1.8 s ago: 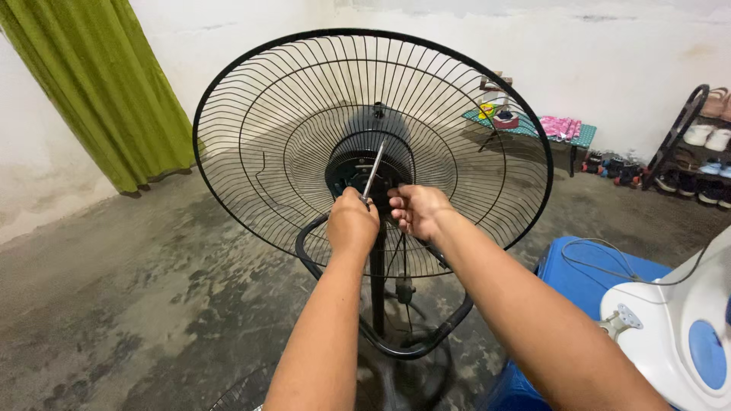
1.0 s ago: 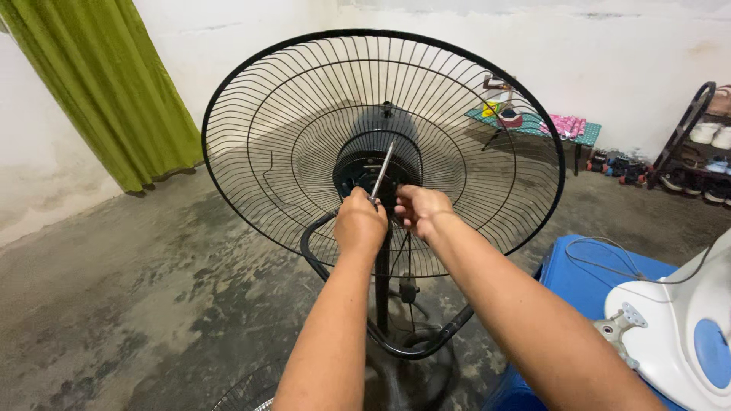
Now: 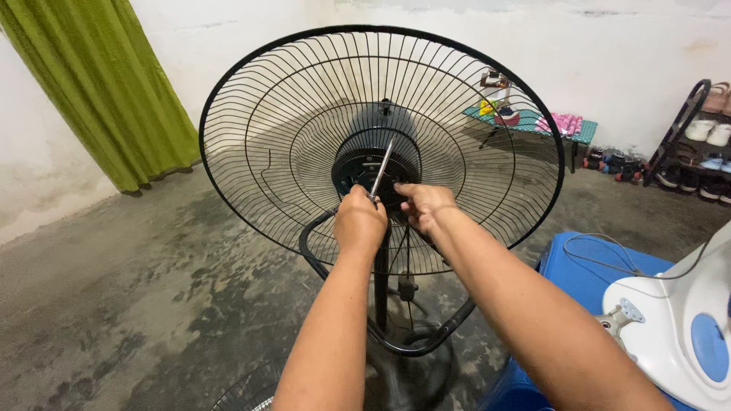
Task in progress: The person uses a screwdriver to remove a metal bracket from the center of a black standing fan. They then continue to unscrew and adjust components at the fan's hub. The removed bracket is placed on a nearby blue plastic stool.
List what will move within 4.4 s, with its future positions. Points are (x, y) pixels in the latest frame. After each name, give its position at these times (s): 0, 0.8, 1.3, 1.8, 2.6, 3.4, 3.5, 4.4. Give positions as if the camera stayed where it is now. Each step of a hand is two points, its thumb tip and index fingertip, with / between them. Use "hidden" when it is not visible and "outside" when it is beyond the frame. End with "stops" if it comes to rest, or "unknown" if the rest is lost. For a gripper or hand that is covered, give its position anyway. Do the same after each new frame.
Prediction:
screwdriver with white and dark purple handle: (372, 194) (371, 193) (372, 194) (372, 195) (369, 193) (459, 224) (489, 234) (676, 345)
small metal screw: (397, 186) (400, 186) (400, 187) (400, 187) (410, 198) (482, 236) (505, 241) outside
left hand: (377, 200)/(365, 198) (377, 198)/(365, 198) (377, 200)/(365, 200) (377, 199)/(365, 199) (373, 197)/(362, 198) (476, 221)/(457, 230) (504, 234)/(488, 240) (686, 361)/(665, 350)
right hand: (398, 186)/(404, 194) (403, 185)/(395, 194) (403, 183)/(399, 195) (405, 182)/(400, 193) (409, 204)/(404, 203) (481, 237)/(482, 238) (501, 247)/(501, 249) outside

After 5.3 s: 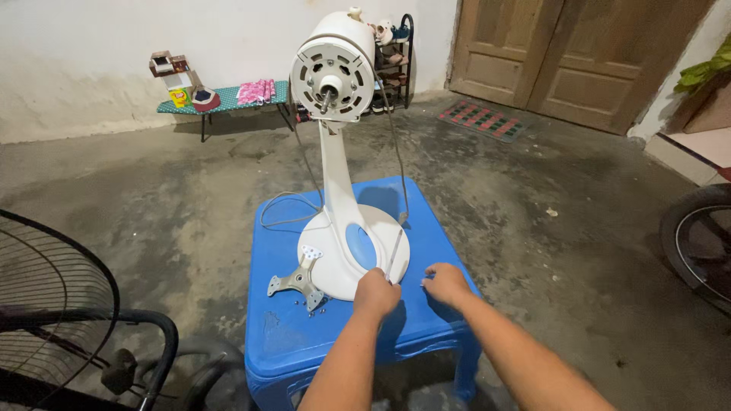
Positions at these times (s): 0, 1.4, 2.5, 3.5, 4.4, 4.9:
screwdriver with white and dark purple handle: (387, 276) (21, 408) outside outside outside outside
left hand: (394, 286)/(385, 283) (37, 396)/(29, 405) outside outside outside outside
right hand: (424, 283)/(428, 273) (85, 384)/(82, 332) outside outside outside outside

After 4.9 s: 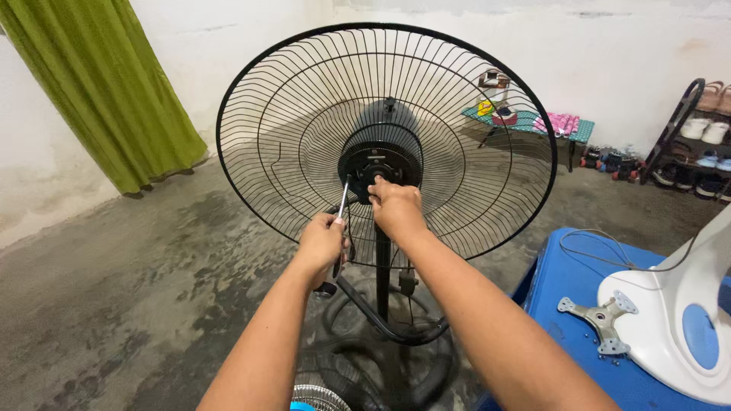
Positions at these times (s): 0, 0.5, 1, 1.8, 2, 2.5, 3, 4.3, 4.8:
left hand: (341, 220)/(346, 225) (336, 214)/(341, 221) (342, 226)/(338, 236) (339, 212)/(343, 225) (355, 220)/(347, 229) (341, 219)/(344, 231) (356, 224)/(348, 231) (344, 219)/(347, 228) (356, 221)/(349, 228)

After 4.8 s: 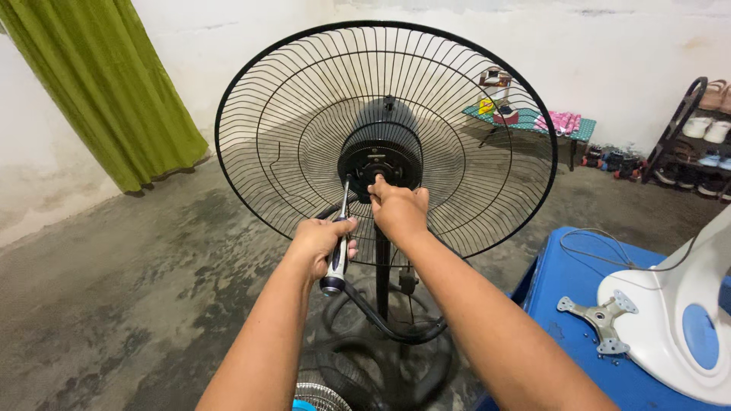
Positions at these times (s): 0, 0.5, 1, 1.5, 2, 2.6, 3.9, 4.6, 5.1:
screwdriver with white and dark purple handle: (339, 234) (340, 232) (342, 229) (344, 227) (347, 224) (343, 220) (331, 220) stops
left hand: (356, 220)/(349, 227) (338, 214)/(347, 223) (337, 208)/(351, 223) (340, 204)/(349, 220) (366, 241)/(344, 222) (354, 229)/(354, 227) (333, 237)/(324, 229) (328, 220)/(335, 234) (339, 239)/(325, 229)
right hand: (372, 198)/(374, 179) (373, 198)/(374, 178) (372, 199)/(375, 186) (345, 202)/(352, 226) (348, 194)/(341, 210) (351, 198)/(336, 216) (371, 184)/(381, 190) (373, 187)/(383, 187) (378, 186)/(387, 186)

